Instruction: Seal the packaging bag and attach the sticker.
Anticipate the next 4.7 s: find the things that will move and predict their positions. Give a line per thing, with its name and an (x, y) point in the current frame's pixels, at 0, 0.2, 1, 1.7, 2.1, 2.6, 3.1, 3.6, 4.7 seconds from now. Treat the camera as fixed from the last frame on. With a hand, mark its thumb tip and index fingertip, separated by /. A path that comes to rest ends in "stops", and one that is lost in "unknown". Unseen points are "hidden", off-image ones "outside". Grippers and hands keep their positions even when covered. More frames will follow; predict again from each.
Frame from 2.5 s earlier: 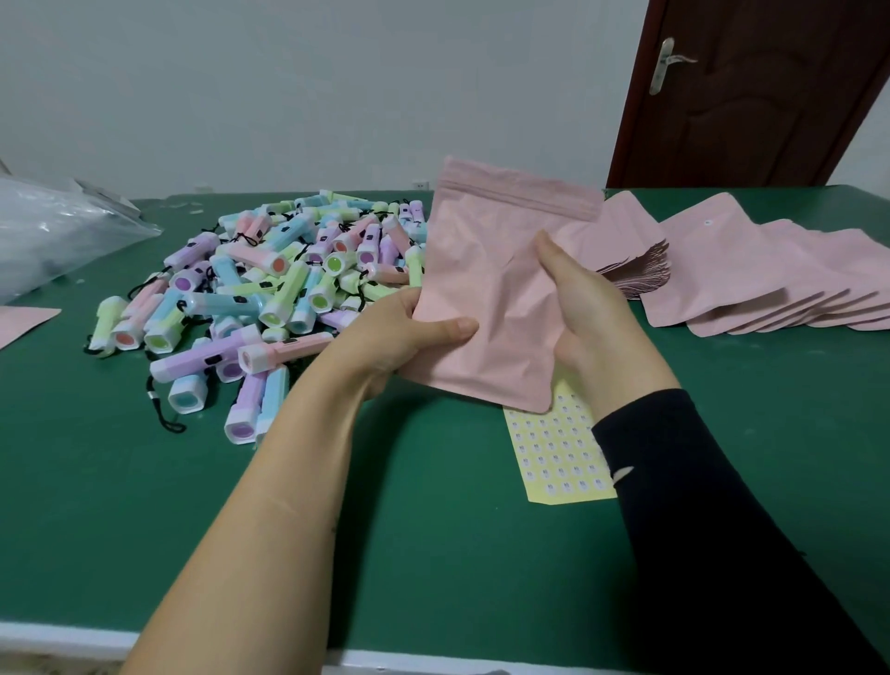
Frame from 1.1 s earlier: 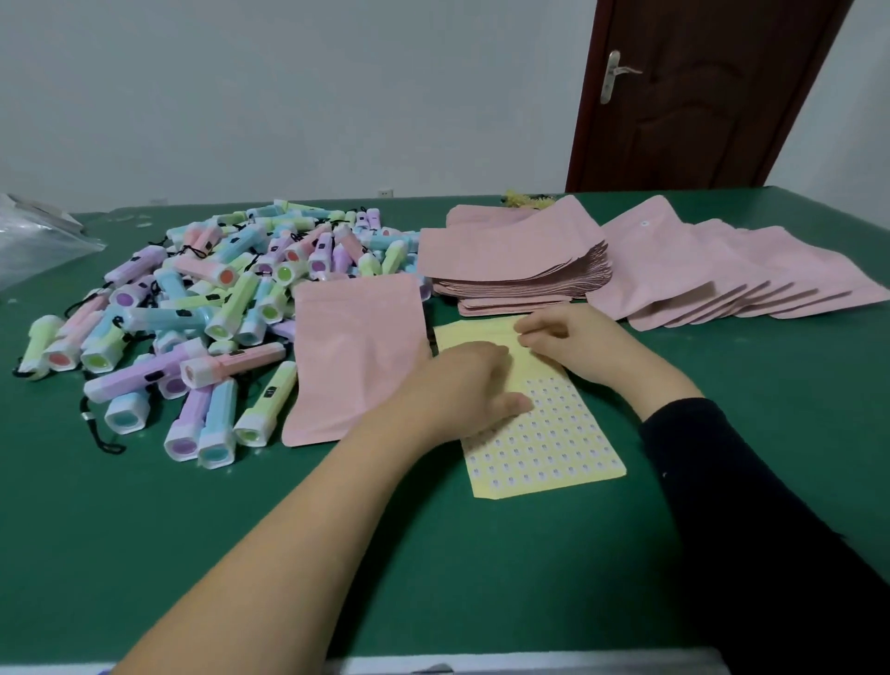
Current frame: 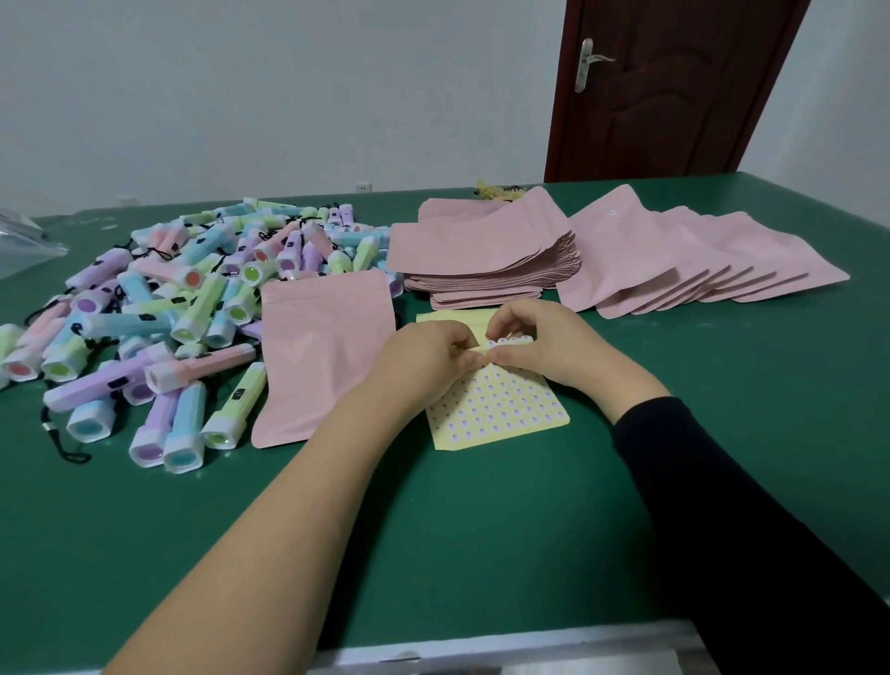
pink packaging bag: (324, 353) (324, 353) (324, 353) (338, 344) (350, 337) (344, 406) (304, 298) (354, 297) (362, 313)
small round sticker: hidden hidden hidden hidden hidden hidden (376, 262) (410, 260) (399, 268)
yellow sticker sheet: (489, 381) (489, 383) (459, 396) stops
left hand: (485, 346)/(473, 348) (484, 345)/(471, 344) (447, 311)/(437, 291) (303, 297)/(297, 281) (338, 238)/(325, 214) (364, 310)/(404, 279) (268, 216)/(285, 189) (326, 287)/(359, 282) (329, 282)/(361, 276)
right hand: (485, 354)/(488, 338) (485, 354)/(488, 342) (477, 307)/(483, 294) (374, 311)/(379, 302) (409, 226)/(411, 221) (398, 252)/(400, 250) (371, 269)/(362, 257) (412, 262)/(401, 255) (406, 272)/(397, 261)

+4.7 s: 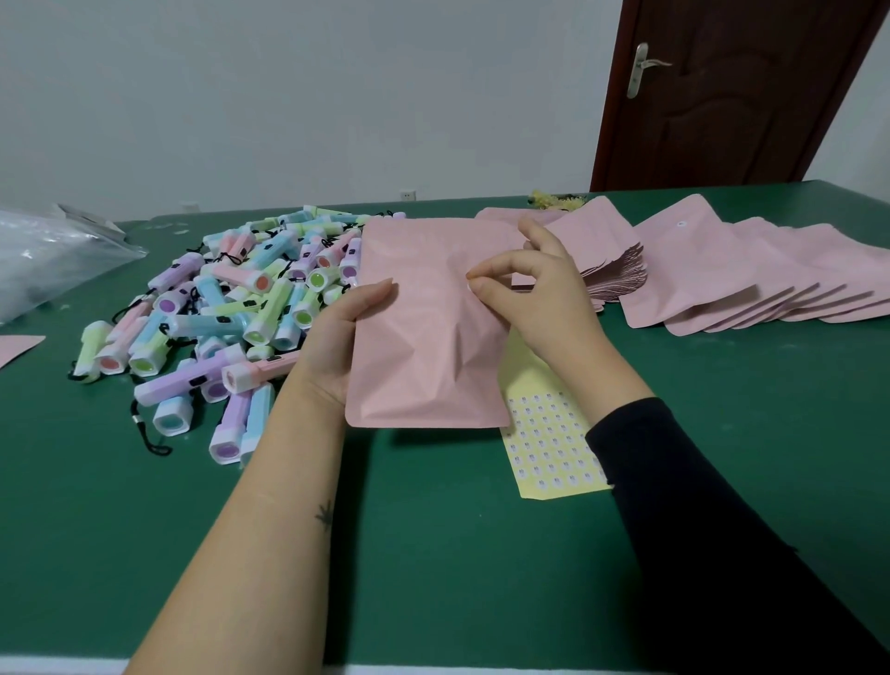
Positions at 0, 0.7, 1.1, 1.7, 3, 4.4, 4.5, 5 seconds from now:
pink packaging bag: (434, 323) (436, 319) (446, 321) (464, 347) (458, 316) (711, 208) (709, 207) (728, 215)
small round sticker: (469, 278) (472, 280) (474, 281) (493, 311) (484, 281) (730, 179) (724, 183) hidden
left hand: (398, 291)/(431, 285) (406, 295)/(433, 284) (406, 293)/(430, 281) (427, 304)/(433, 280) (443, 316)/(443, 300) (501, 338)/(508, 326) (498, 340)/(507, 328) (494, 345)/(507, 332)
right hand: (475, 283)/(468, 271) (470, 286)/(474, 273) (485, 285)/(476, 279) (496, 272)/(488, 265) (472, 305)/(473, 300) (705, 237)/(691, 235) (708, 230)/(687, 234) (729, 242)/(728, 244)

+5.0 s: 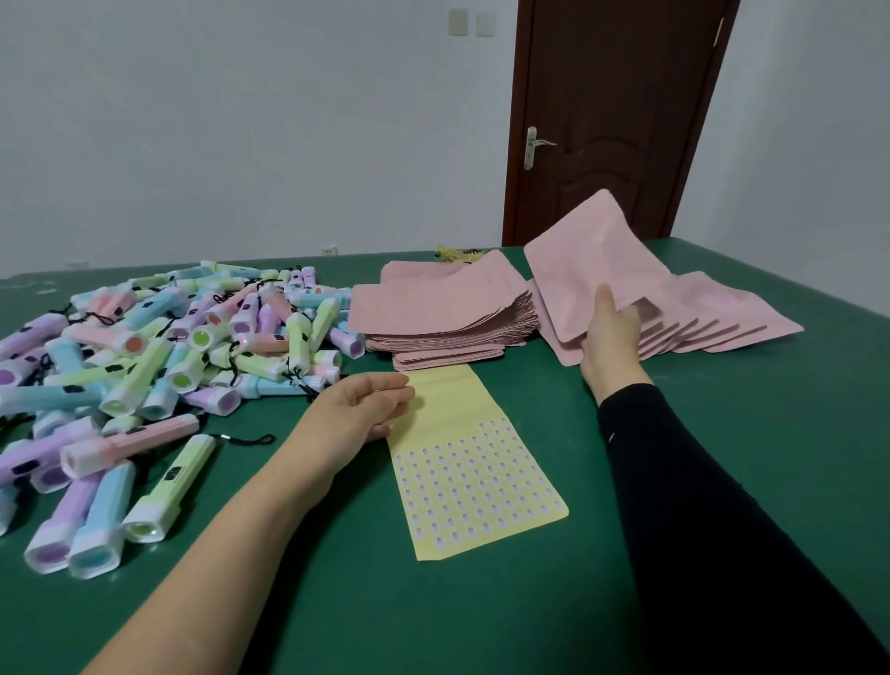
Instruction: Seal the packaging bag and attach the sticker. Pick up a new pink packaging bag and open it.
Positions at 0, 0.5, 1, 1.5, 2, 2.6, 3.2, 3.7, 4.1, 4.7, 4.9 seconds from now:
pink packaging bag: (595, 264) (580, 284) (582, 285) (574, 300) (576, 296) (572, 291) (578, 304) (565, 308) stops
pink packaging bag: hidden hidden hidden hidden hidden hidden hidden (421, 301) (429, 299) (390, 222) (367, 296)
left hand: (393, 395)/(407, 381) (394, 396)/(408, 383) (395, 397)/(411, 383) (399, 397)/(413, 384) (404, 401)/(416, 386) (409, 401)/(422, 392) (413, 407)/(435, 398) (417, 407)/(437, 399) (418, 412)/(438, 402) (392, 374)/(388, 344) (330, 325)/(300, 322)
right hand: (601, 288)/(601, 290) (582, 309)/(587, 313) (598, 306)/(601, 312) (603, 311)/(655, 277) (577, 356)/(565, 306) (551, 312)/(551, 288) (552, 321)/(544, 291) (518, 309)/(483, 255) (463, 327)/(454, 331) (453, 229)/(444, 233) (432, 266)/(421, 265)

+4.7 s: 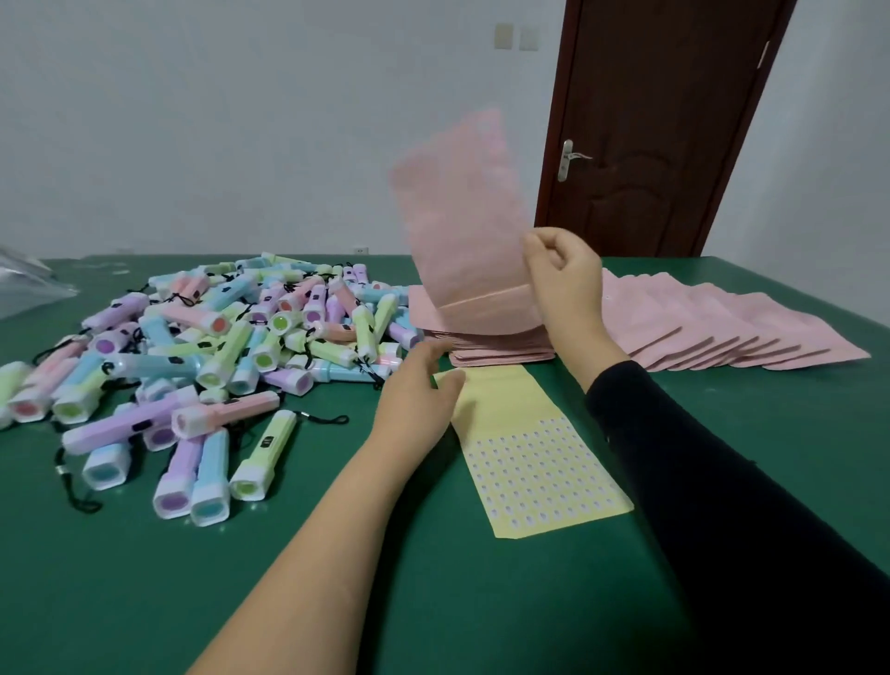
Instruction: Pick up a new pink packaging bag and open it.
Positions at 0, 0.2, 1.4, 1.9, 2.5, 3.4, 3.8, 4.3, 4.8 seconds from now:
pink packaging bag: (470, 225) (442, 293) (425, 311) (426, 309) (412, 291) (430, 285) (424, 290) (428, 306) (441, 275)
left hand: (460, 367)/(455, 339) (410, 317)/(375, 314) (470, 360)/(455, 344) (453, 345)/(456, 341) (433, 336)/(442, 339) (431, 335)/(437, 329) (412, 329)/(425, 336) (450, 311)/(461, 330) (453, 309)/(484, 323)
right hand: (528, 236)/(519, 238) (504, 269)/(494, 267) (484, 288)/(424, 305) (462, 295)/(415, 309) (438, 337)/(415, 326) (447, 337)/(445, 356) (449, 331)/(450, 358) (439, 348)/(419, 320) (436, 343)/(442, 276)

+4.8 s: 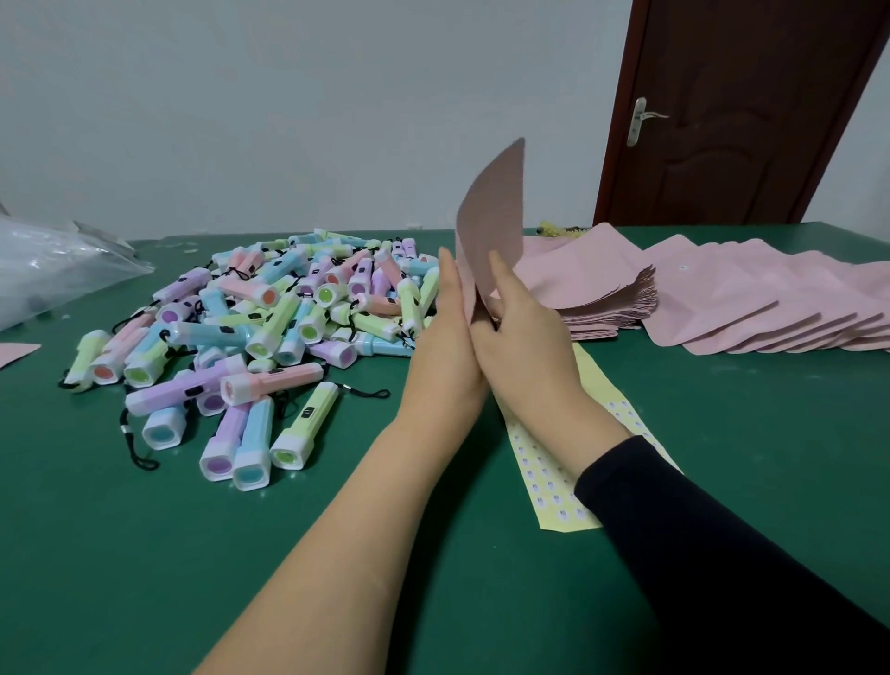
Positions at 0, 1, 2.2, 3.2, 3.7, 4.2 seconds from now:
pink packaging bag: (488, 239) (471, 269) (484, 286) (476, 284) (436, 285) (347, 241)
left hand: (500, 276)/(535, 293) (463, 341)/(459, 253) (490, 295)/(512, 296) (492, 297)/(514, 289) (450, 279)/(481, 283) (284, 224)/(386, 224)
right hand: (481, 315)/(490, 242) (502, 324)/(477, 253) (504, 326)/(523, 278) (466, 337)/(463, 331) (465, 328)/(456, 339) (370, 426)/(357, 419)

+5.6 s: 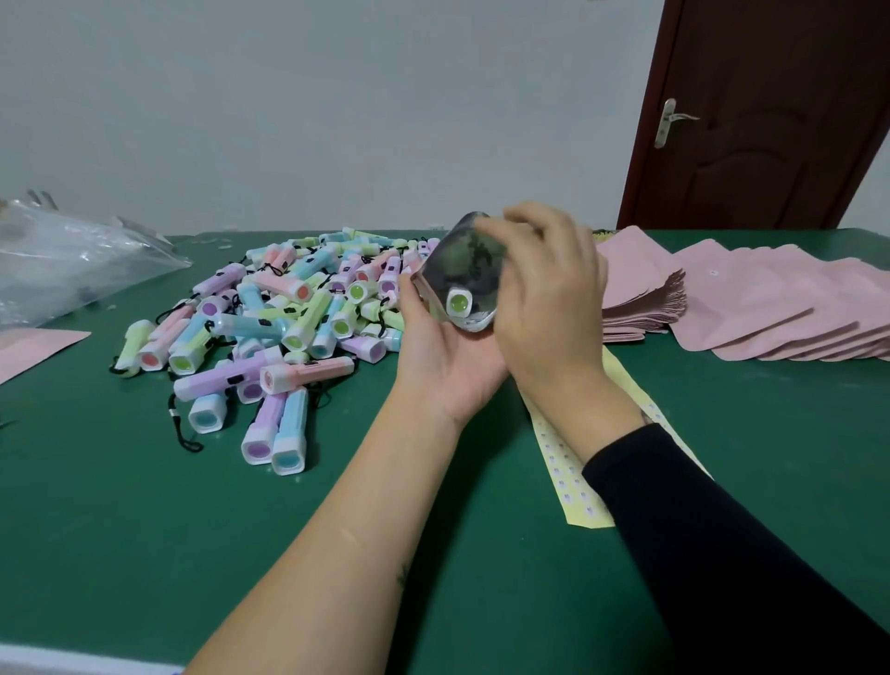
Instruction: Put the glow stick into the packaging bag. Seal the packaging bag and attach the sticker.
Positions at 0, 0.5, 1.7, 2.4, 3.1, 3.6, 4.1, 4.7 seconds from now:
pink packaging bag: (459, 270) (494, 235) (504, 268) (487, 313) (487, 341) (478, 354) (472, 349) (483, 349)
left hand: (413, 258)/(506, 251) (399, 221)/(552, 257) (481, 332)/(473, 316) (474, 314)/(466, 311) (478, 295)/(474, 305) (474, 303)/(465, 310) (472, 312)/(467, 310) (479, 308)/(458, 314)
right hand: (513, 262)/(485, 225) (538, 298)/(526, 293) (518, 301)/(526, 293) (498, 310)/(502, 310) (496, 309)/(496, 310) (484, 313)/(485, 316) (481, 311)/(482, 313) (487, 309)/(492, 308)

